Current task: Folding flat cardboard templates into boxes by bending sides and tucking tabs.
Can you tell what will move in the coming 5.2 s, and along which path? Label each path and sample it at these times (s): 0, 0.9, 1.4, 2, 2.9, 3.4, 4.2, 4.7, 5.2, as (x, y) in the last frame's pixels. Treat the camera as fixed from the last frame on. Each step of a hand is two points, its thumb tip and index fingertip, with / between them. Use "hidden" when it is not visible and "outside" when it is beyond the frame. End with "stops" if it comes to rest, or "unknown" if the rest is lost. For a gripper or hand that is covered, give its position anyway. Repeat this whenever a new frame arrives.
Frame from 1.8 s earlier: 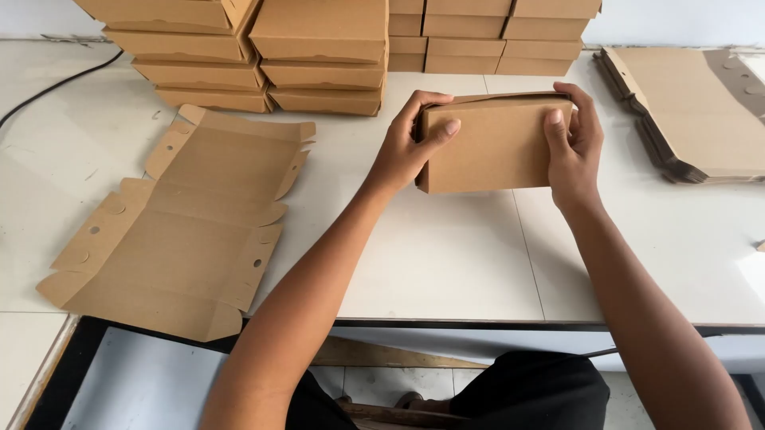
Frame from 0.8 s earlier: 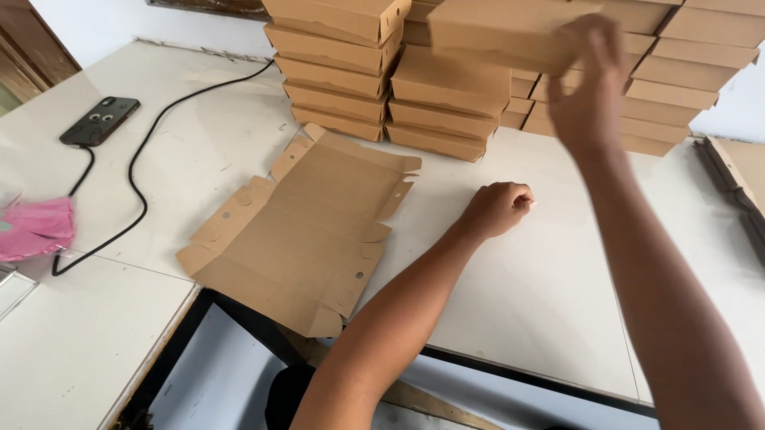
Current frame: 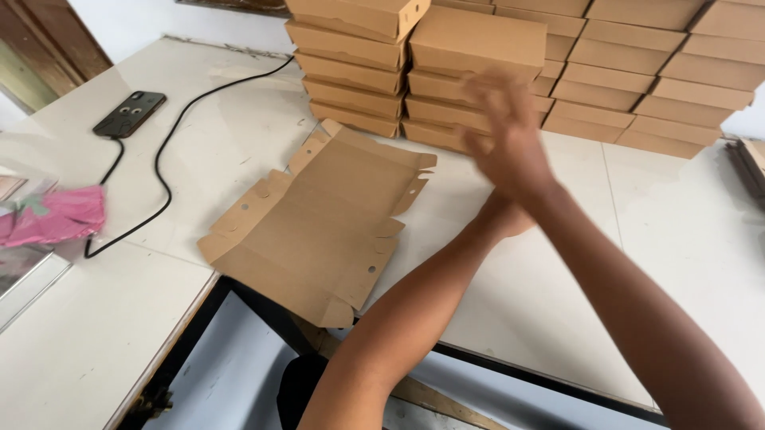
flat cardboard box template: (323, 222) (390, 205) (569, 272) (572, 270) (564, 277) (575, 281) (558, 263) (557, 265) (564, 260)
left hand: (544, 191)/(532, 194) (541, 231)/(549, 228) (594, 395)/(654, 382) (544, 311)/(540, 274) (524, 377)/(533, 299) (509, 339)/(520, 327) (574, 303)/(564, 266) (544, 295)/(532, 250) (577, 298)/(582, 255)
right hand: (462, 124)/(462, 88) (535, 205)/(484, 212) (703, 371)/(684, 364) (577, 357)/(563, 312) (549, 392)/(582, 328) (647, 370)/(631, 369) (576, 281)/(573, 246) (605, 305)/(616, 266) (585, 301)/(584, 254)

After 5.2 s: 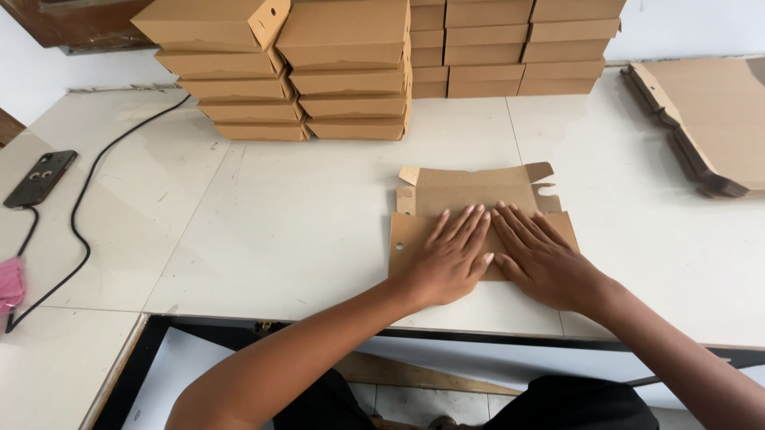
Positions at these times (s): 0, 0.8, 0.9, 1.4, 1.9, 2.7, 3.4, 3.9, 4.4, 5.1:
flat cardboard box template: (480, 223) (475, 229) (479, 226) (476, 239) (481, 286) (498, 268) (497, 267) (491, 266) (490, 274) (485, 241)
left hand: (490, 257)/(488, 215) (533, 271)/(520, 212) (537, 268)/(526, 211) (449, 285)/(440, 219) (448, 353)/(483, 248) (498, 408)/(521, 322) (477, 192)/(478, 166) (468, 193)/(460, 169) (446, 178)/(424, 182) (446, 170)/(429, 170)
right hand: (500, 258)/(492, 214) (549, 263)/(552, 217) (551, 266)/(550, 219) (547, 277)/(560, 214) (718, 240)/(693, 236) (484, 182)/(496, 147) (507, 161)/(490, 160) (490, 196)/(482, 165) (504, 176)/(505, 176) (534, 162)/(536, 165)

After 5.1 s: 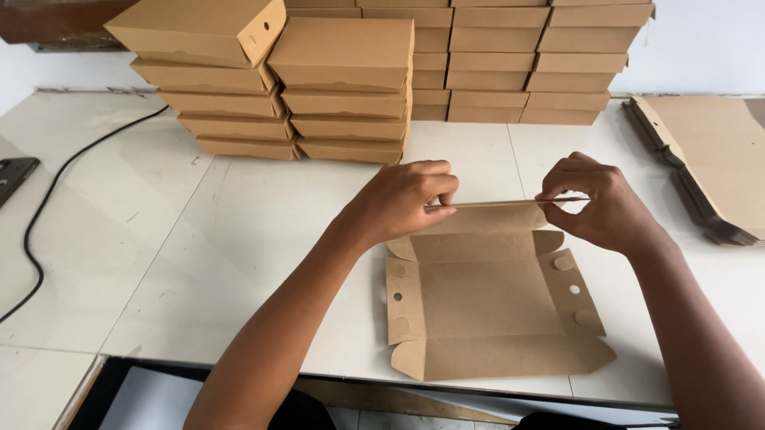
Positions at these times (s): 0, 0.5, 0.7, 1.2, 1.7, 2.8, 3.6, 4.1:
flat cardboard box template: (488, 287) (481, 287) (476, 268) (474, 256) (478, 257) (461, 266) (469, 270) (486, 288)
left hand: (448, 207)/(431, 206) (442, 262)/(475, 228) (446, 264)/(469, 212) (479, 235)/(469, 211) (478, 249)/(466, 202) (405, 179)/(422, 166) (383, 311)/(352, 312) (397, 376)/(389, 343)
right hand: (542, 202)/(545, 206) (548, 245)/(502, 241) (533, 258)/(487, 237) (522, 265)/(482, 237) (470, 236)/(477, 199) (508, 272)/(534, 226) (477, 289)/(470, 249) (467, 284)/(499, 239)

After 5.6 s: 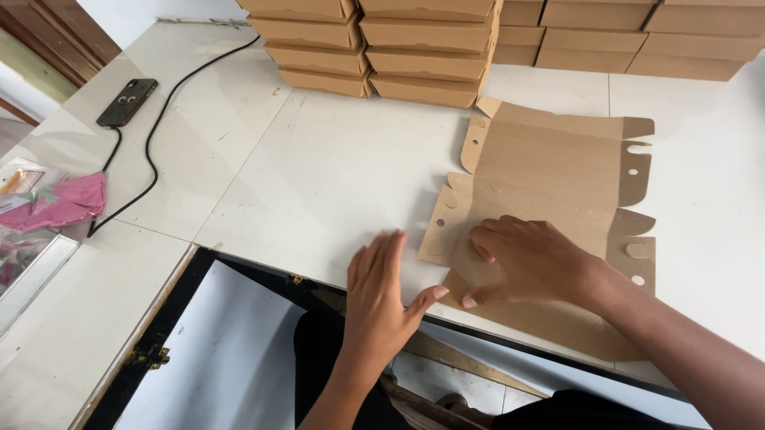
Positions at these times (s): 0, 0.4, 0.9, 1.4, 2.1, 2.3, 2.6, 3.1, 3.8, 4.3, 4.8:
flat cardboard box template: (544, 225) (547, 225) (540, 222) (551, 224) (544, 243) (546, 245) (546, 244) stops
left hand: (445, 290)/(402, 234) (465, 285)/(481, 257) (468, 286)/(477, 265) (465, 286)/(476, 268) (474, 247)/(482, 214) (478, 247)/(483, 217) (481, 250)/(483, 224) (471, 163)/(464, 159) (481, 174)/(485, 146) (485, 182)/(492, 140) (485, 185)/(494, 92)
right hand: (465, 309)/(495, 267) (502, 289)/(519, 274) (472, 288)/(442, 232) (505, 219)/(482, 205) (478, 243)/(464, 195) (481, 238)/(474, 202) (475, 219)/(472, 194) (482, 214)/(488, 151) (476, 200)/(479, 173) (482, 195)/(478, 171) (484, 199)/(475, 172)

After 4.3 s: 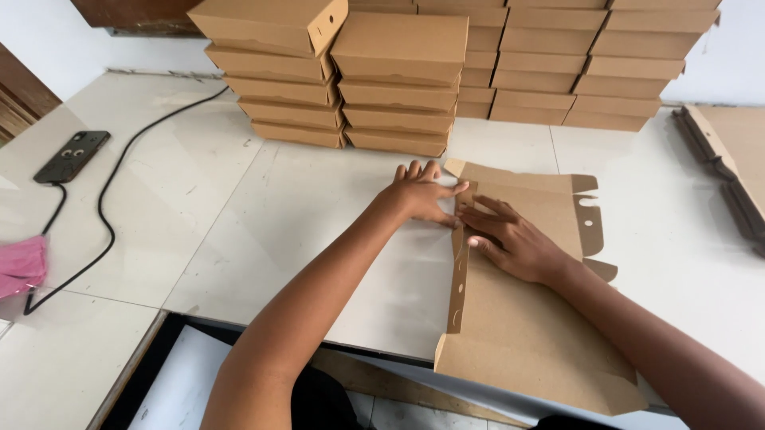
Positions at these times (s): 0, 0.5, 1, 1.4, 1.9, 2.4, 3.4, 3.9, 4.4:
left hand: (464, 226)/(465, 187) (467, 230)/(468, 147) (471, 205)/(474, 184) (467, 206)/(473, 184) (524, 209)/(535, 185) (549, 204)/(548, 182) (554, 211)/(554, 191) (563, 213)/(556, 195) (552, 213)/(570, 192)
right hand: (467, 240)/(458, 217) (470, 244)/(458, 218) (473, 254)/(452, 229) (578, 194)/(581, 181) (559, 204)/(545, 194) (594, 196)/(585, 186) (561, 212)/(555, 195) (573, 268)/(573, 247) (576, 264)/(570, 254)

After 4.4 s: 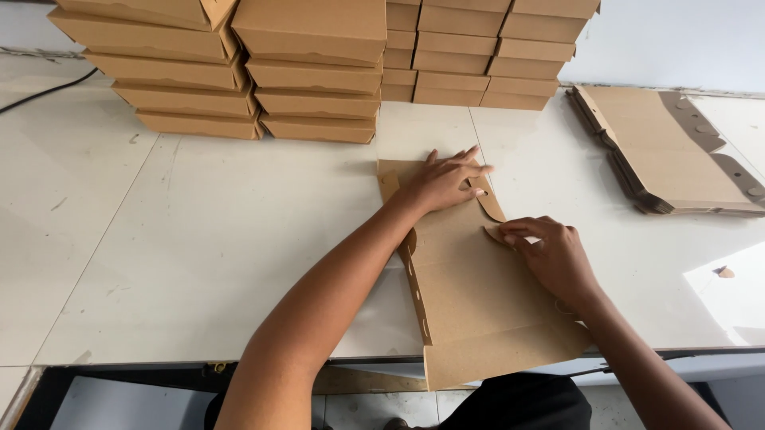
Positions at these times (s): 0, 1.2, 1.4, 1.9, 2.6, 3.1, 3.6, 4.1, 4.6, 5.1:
flat cardboard box template: (472, 269) (466, 276) (464, 276) (456, 274) (455, 271) (429, 253) (429, 254) (449, 277) (436, 265) (426, 265)
left hand: (481, 191)/(495, 169) (502, 242)/(478, 183) (499, 245)/(478, 184) (494, 234)/(491, 191) (487, 231)/(486, 190) (462, 216)/(462, 177) (458, 213)/(461, 171) (405, 326)/(371, 363) (392, 334)/(390, 342) (402, 320)/(405, 346)
right hand: (508, 237)/(502, 228) (548, 281)/(560, 231) (509, 290)/(502, 272) (521, 304)/(506, 274) (557, 362)/(567, 326) (525, 332)/(514, 309) (535, 369)/(528, 346) (391, 410)/(395, 366) (419, 339)/(409, 293) (422, 339)/(415, 354)

